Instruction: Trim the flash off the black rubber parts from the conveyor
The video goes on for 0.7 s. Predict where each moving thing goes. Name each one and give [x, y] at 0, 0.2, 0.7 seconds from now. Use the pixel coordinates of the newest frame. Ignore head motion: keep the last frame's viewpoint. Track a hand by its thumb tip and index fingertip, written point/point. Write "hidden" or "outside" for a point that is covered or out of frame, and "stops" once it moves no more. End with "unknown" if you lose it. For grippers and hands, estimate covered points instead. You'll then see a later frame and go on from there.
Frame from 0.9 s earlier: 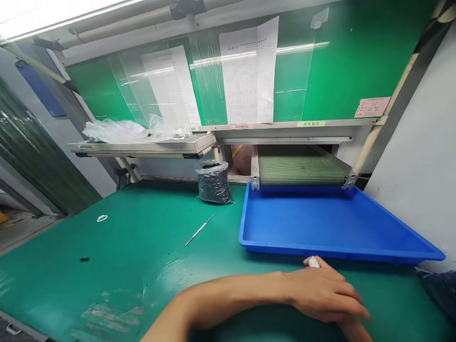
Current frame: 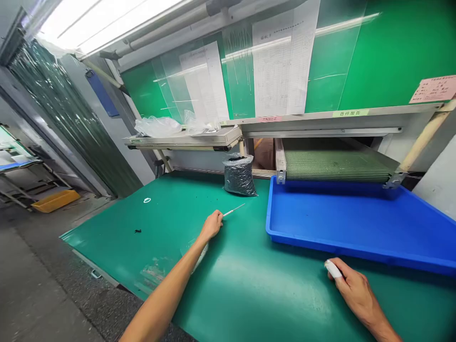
thin metal trimming knife: [231, 212] [235, 204] [304, 262]
left hand: [224, 214]/[224, 219] [229, 213]/[230, 218] [299, 259]/[304, 261]
right hand: [329, 267]/[329, 275] [321, 273]/[319, 276] [322, 272]/[304, 256]

